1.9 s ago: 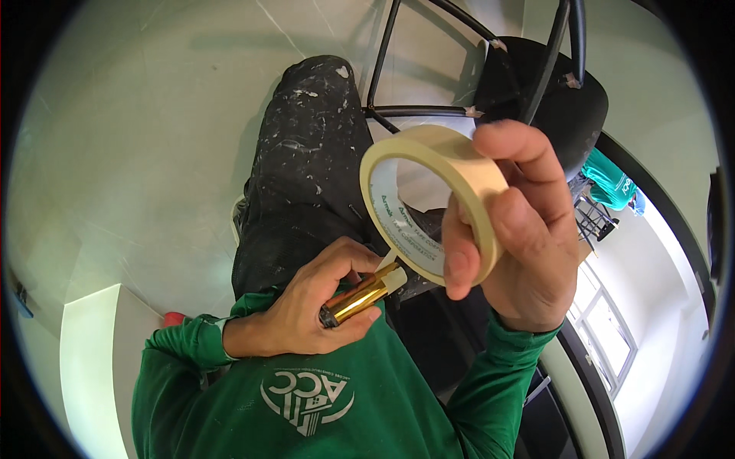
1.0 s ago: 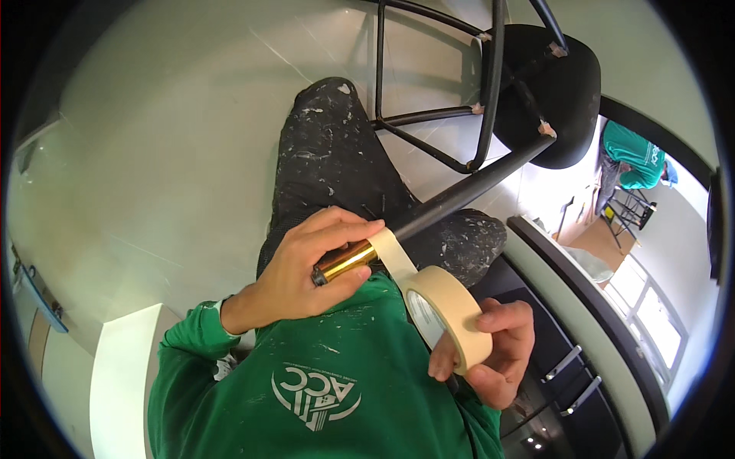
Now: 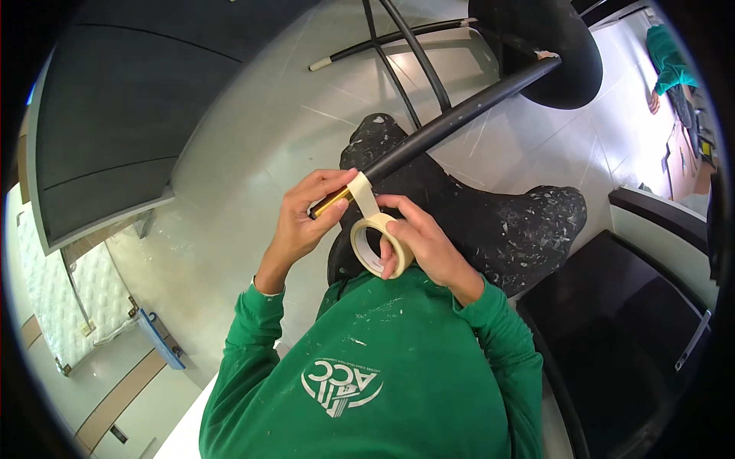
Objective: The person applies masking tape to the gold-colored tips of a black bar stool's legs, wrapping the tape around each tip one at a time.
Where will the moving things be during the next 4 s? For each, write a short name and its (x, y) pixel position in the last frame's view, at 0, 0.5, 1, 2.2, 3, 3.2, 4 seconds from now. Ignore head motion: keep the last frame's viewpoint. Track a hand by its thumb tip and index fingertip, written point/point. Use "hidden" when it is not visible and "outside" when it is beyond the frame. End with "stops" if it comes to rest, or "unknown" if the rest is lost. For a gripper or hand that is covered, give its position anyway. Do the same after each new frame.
roll of masking tape: (380, 246) (369, 223) (347, 191) (382, 232) (350, 183) (352, 168) (312, 154)
left hand: (343, 202)/(353, 173) (340, 206)/(333, 165) (339, 180)/(318, 160) (339, 183)/(346, 171) (329, 168)/(317, 152) (325, 159)/(315, 143) (329, 167)/(279, 113)
right hand: (389, 223)/(374, 208) (359, 198)/(355, 198) (354, 184)/(347, 171) (388, 270)/(397, 208) (353, 171)/(345, 169) (348, 173)/(341, 164) (421, 201)/(417, 190)

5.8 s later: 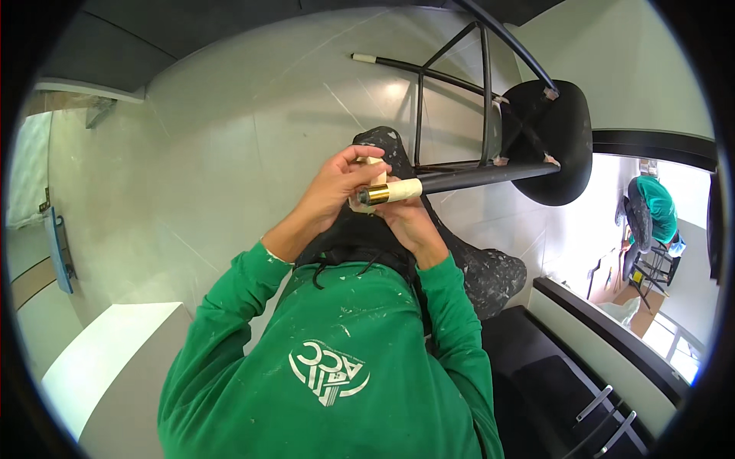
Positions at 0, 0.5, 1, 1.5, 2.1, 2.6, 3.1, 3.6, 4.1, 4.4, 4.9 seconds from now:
roll of masking tape: (370, 181) (378, 143) (401, 202) (374, 234) (374, 182) (375, 142) (402, 206) (384, 233) (376, 234) (367, 226) (352, 190)
left hand: (372, 165)/(376, 150) (395, 168)/(382, 105) (342, 182)/(337, 134) (378, 208)/(374, 192) (362, 197)/(372, 179) (377, 175)/(374, 160) (366, 181)/(368, 171) (378, 204)/(377, 184) (370, 212)/(366, 187) (356, 210)/(348, 189) (354, 175)/(355, 165)
right hand: (375, 205)/(373, 182) (432, 172)/(435, 145) (401, 236)/(430, 167) (364, 262)/(366, 232) (408, 231)/(404, 217) (373, 145)/(376, 114) (405, 236)/(429, 171) (387, 258)/(370, 243) (380, 237)/(368, 221) (369, 229)/(358, 208) (355, 205)/(353, 185)

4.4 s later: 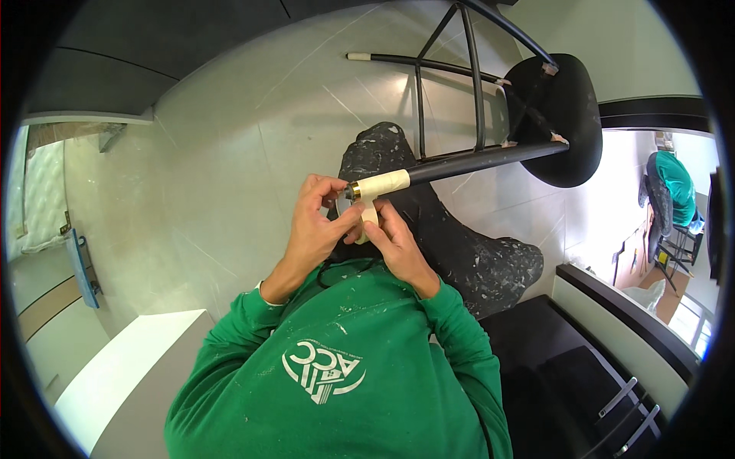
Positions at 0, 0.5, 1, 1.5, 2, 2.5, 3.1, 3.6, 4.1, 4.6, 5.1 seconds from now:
roll of masking tape: (365, 221) (350, 187) (354, 164) (358, 166) (355, 170) (357, 144) (368, 145) (388, 211) (395, 252) (382, 258) (375, 258)
left hand: (354, 206)/(344, 187) (348, 172)/(350, 162) (358, 159)/(357, 139) (352, 173)/(343, 162) (361, 210)/(371, 215) (374, 235)/(380, 199) (374, 218)/(378, 190) (371, 222)/(375, 192) (368, 228)/(374, 195) (364, 227)/(369, 191) (359, 223)/(366, 195)
right hand: (366, 224)/(357, 205) (354, 202)/(352, 182) (416, 194)/(414, 181) (363, 184)/(372, 187) (360, 184)/(366, 181) (359, 168)/(364, 159) (371, 155)/(385, 139) (429, 191)/(423, 219) (399, 200)/(381, 230) (373, 208)/(377, 228) (371, 220)/(378, 231)

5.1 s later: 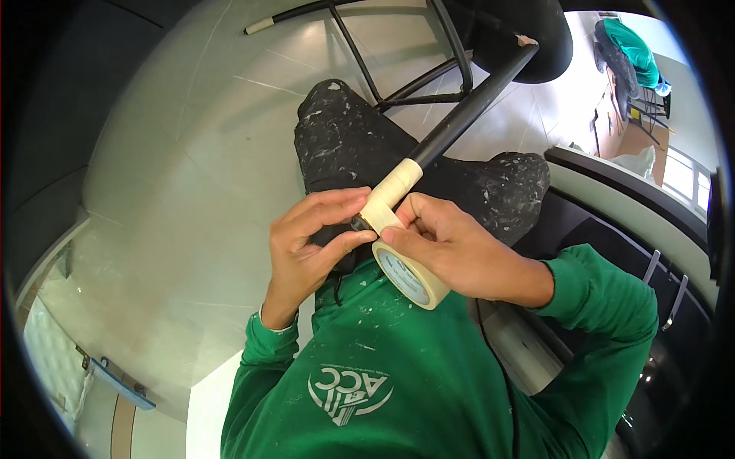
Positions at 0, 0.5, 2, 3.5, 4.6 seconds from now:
roll of masking tape: (410, 274) (399, 271) (387, 259) (370, 244) (364, 243)
left hand: (368, 237)/(362, 203) (364, 236)/(357, 202) (358, 238)/(351, 202) (368, 239)/(333, 199) (350, 227)/(323, 193)
right hand: (384, 234)/(395, 237) (381, 235)/(390, 238) (372, 236)/(381, 231) (358, 223)/(351, 213) (353, 224)/(353, 214)

